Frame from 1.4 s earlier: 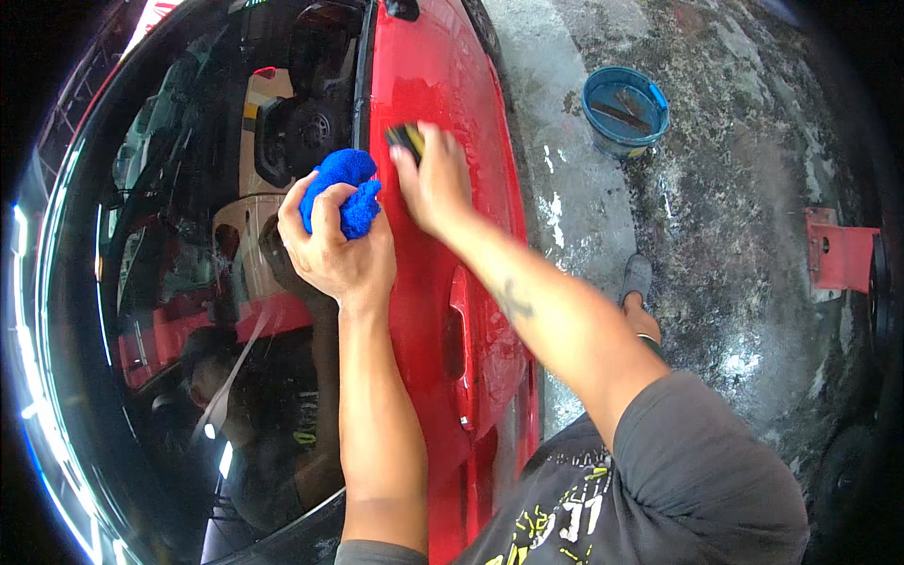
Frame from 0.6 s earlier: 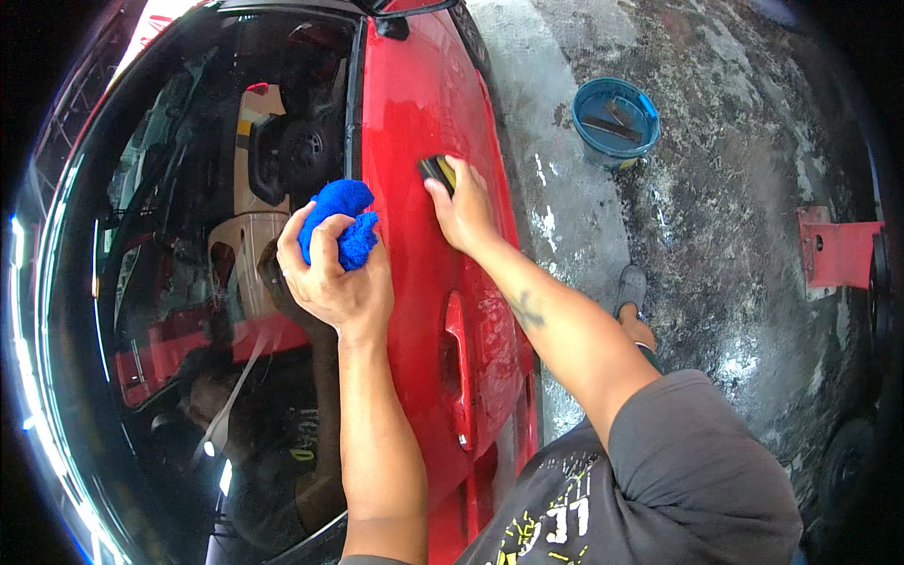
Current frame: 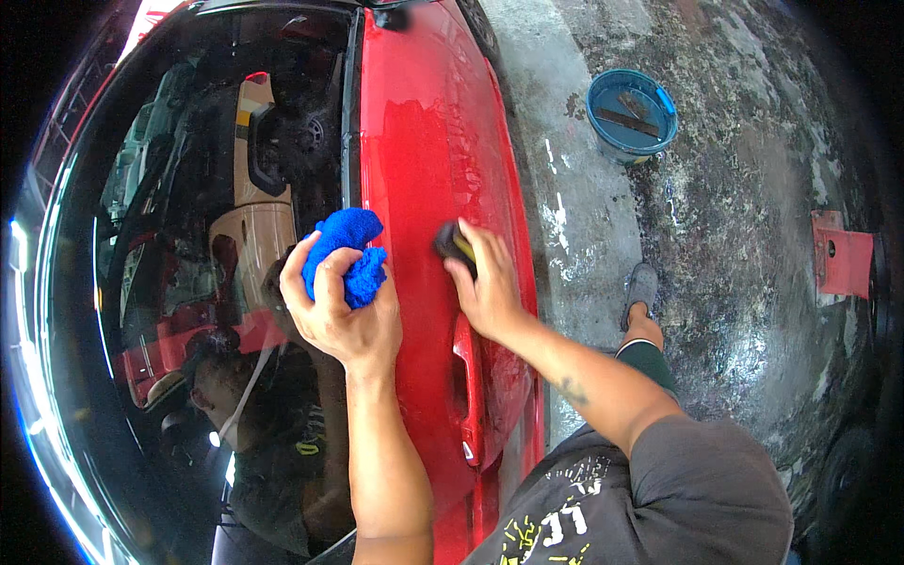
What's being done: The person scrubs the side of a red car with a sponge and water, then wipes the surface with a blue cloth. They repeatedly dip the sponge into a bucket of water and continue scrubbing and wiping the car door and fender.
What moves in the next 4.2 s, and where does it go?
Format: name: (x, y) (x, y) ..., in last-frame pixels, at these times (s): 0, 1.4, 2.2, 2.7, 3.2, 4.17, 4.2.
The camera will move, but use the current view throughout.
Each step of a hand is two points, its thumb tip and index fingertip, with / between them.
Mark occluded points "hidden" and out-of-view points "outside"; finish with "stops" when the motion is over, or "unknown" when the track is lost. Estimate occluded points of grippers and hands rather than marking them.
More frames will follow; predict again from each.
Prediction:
black and yellow sponge block: (456, 243) (433, 159) (413, 245) (403, 218) (422, 224) (457, 250) (464, 270)
right hand: (450, 261)/(463, 218) (425, 174)/(440, 138) (414, 262)/(418, 207) (402, 241)/(408, 187) (417, 241)/(437, 199) (458, 271)/(462, 227) (461, 291)/(464, 248)

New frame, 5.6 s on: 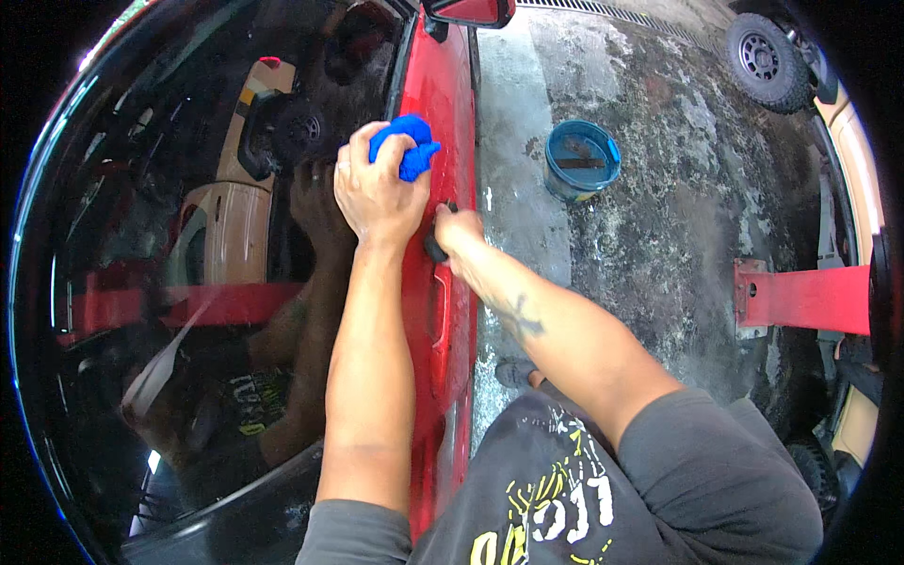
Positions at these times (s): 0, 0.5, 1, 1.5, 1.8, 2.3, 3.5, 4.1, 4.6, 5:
blue microfiber cloth: (405, 145) (385, 155) (374, 157) (367, 167) (376, 166) (374, 184) (385, 101) (389, 84) (385, 55) (389, 56)
black and yellow sponge block: (439, 233) (431, 211) (435, 161) (406, 189) (412, 134) (417, 104) (425, 172) (455, 112) (412, 66) (406, 59)
left hand: (412, 158)/(408, 142) (395, 167)/(390, 150) (389, 163)/(381, 150) (385, 170)/(374, 164) (392, 171)/(386, 157) (385, 192)/(382, 183) (390, 114)/(391, 97) (396, 96)/(391, 82) (396, 62)/(392, 51) (401, 62)/(394, 54)
right hand: (435, 204)/(450, 224) (420, 209)/(449, 214) (424, 164)/(445, 163) (399, 203)/(422, 175) (406, 144)/(426, 123) (409, 112)/(428, 94) (417, 188)/(437, 157) (448, 120)/(458, 101) (408, 78)/(419, 52) (405, 71)/(412, 47)

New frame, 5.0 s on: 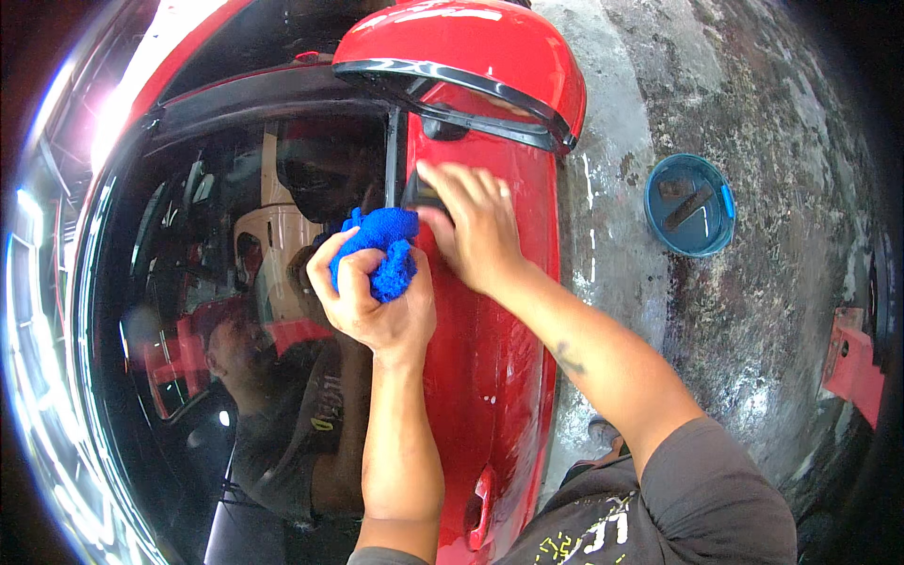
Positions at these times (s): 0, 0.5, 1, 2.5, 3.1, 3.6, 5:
blue microfiber cloth: (376, 251) (370, 253) (373, 247) (392, 239) (403, 259) (408, 254) (393, 249)
black and yellow sponge block: (422, 192) (431, 232) (433, 188) (463, 214) (458, 308) (479, 317) (510, 408)
left hand: (402, 243)/(380, 255) (398, 244)/(375, 253) (399, 239)/(375, 249) (409, 229)/(383, 243) (401, 229)/(385, 265) (409, 227)/(388, 260) (400, 221)/(376, 240)
right hand: (426, 213)/(426, 166) (436, 253)/(432, 207) (437, 207)/(434, 163) (459, 229)/(473, 190) (451, 324)/(465, 282) (469, 320)/(489, 285) (503, 426)/(517, 392)

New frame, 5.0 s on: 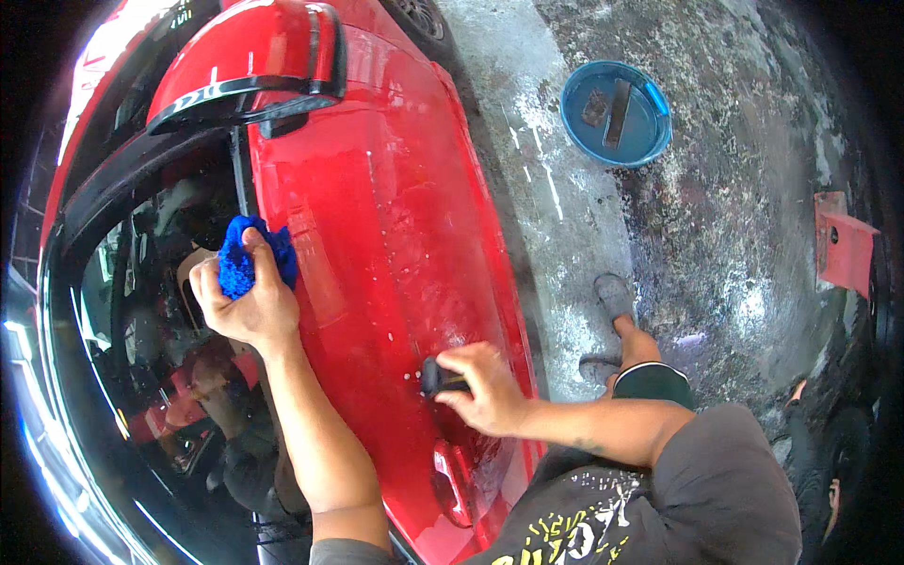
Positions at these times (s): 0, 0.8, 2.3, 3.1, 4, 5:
blue microfiber cloth: (254, 256) (346, 389) (567, 532) (584, 514) (569, 501) (532, 403)
black and yellow sponge block: (442, 377) (725, 345) (742, 343) (753, 342) (753, 349) (786, 330)
left hand: (251, 228)/(238, 252) (362, 398)/(347, 382) (567, 526)/(556, 526) (588, 508)/(568, 510) (568, 492)/(553, 492) (550, 377)/(547, 376)
right hand: (443, 397)/(442, 359) (712, 342)/(722, 323) (735, 344)/(744, 327) (745, 350)/(751, 324) (743, 363)/(760, 331) (783, 327)/(791, 315)

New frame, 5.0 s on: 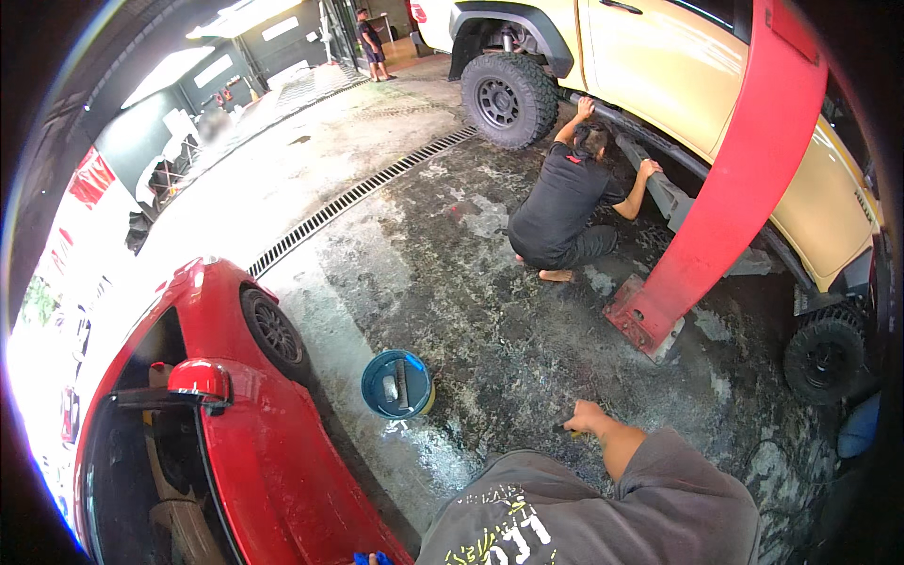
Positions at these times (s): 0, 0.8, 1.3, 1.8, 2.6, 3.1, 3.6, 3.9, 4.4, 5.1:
blue microfiber cloth: (371, 559) (271, 459) (325, 428) (333, 406) (315, 428) (316, 407) (368, 408) (397, 394) (394, 397) (389, 401)
black and yellow sponge block: (576, 428) (536, 398) (554, 426) (562, 435) (481, 344) (526, 332) (431, 343) (406, 373) stops
left hand: (376, 541)/(373, 541) (337, 465)/(334, 467) (329, 421)/(327, 420) (324, 389)/(338, 394) (306, 416)/(316, 415) (299, 408)/(309, 407) (366, 399)/(369, 401) (403, 396)/(394, 391) (407, 405)/(400, 394) (390, 408)/(384, 401)
right hand: (565, 430)/(577, 416) (533, 411)/(546, 394) (547, 446)/(565, 435) (551, 452)/(569, 440) (466, 349)/(481, 339) (512, 330)/(529, 328) (439, 351)/(434, 338) (418, 386)/(405, 380) (417, 374)/(406, 363) (407, 385)/(412, 370)

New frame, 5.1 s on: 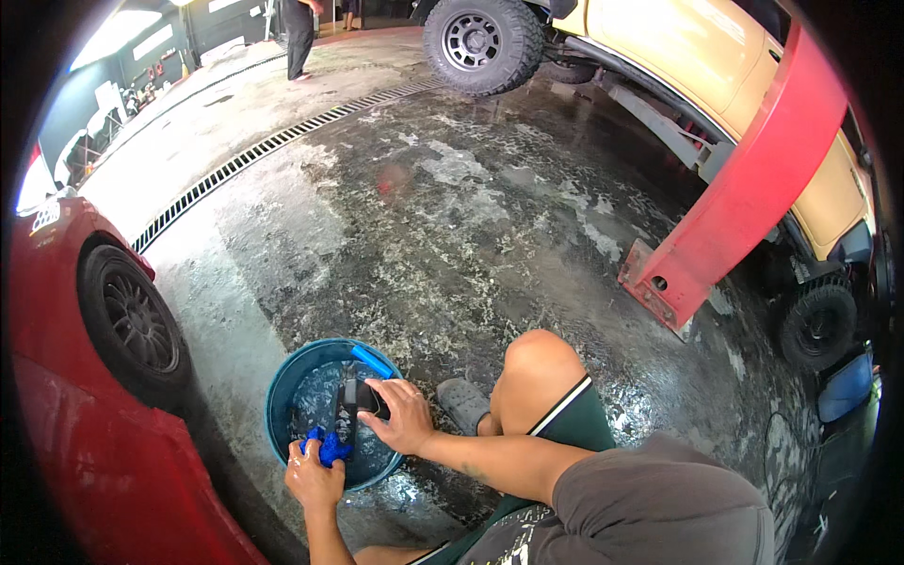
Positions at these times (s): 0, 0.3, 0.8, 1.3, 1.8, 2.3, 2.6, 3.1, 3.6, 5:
blue microfiber cloth: (326, 448) (312, 434) (282, 408) (265, 401) (281, 405) (270, 393) (276, 387) (290, 406) (311, 434) (50, 391)
black and yellow sponge block: (363, 398) (329, 360) (308, 343) (302, 346) (303, 365) (294, 365) (294, 358) hidden hidden hidden
left hand: (331, 462)/(316, 447) (323, 446)/(309, 439) (287, 420)/(276, 412) (271, 412)/(262, 400) (284, 420)/(272, 402) (280, 408)/(270, 388) (280, 407)/(273, 388) (292, 420)/(283, 407) (319, 412)/(310, 414) (74, 389)/(64, 373)
right hand: (362, 414)/(368, 381) (334, 377)/(333, 344) (313, 360)/(314, 328) (314, 363)/(308, 333) (314, 379)/(313, 345) (317, 364)/(292, 352) (313, 357)/(294, 352) (296, 370)/(281, 368) (285, 371)/(266, 370) (300, 350)/(284, 335)

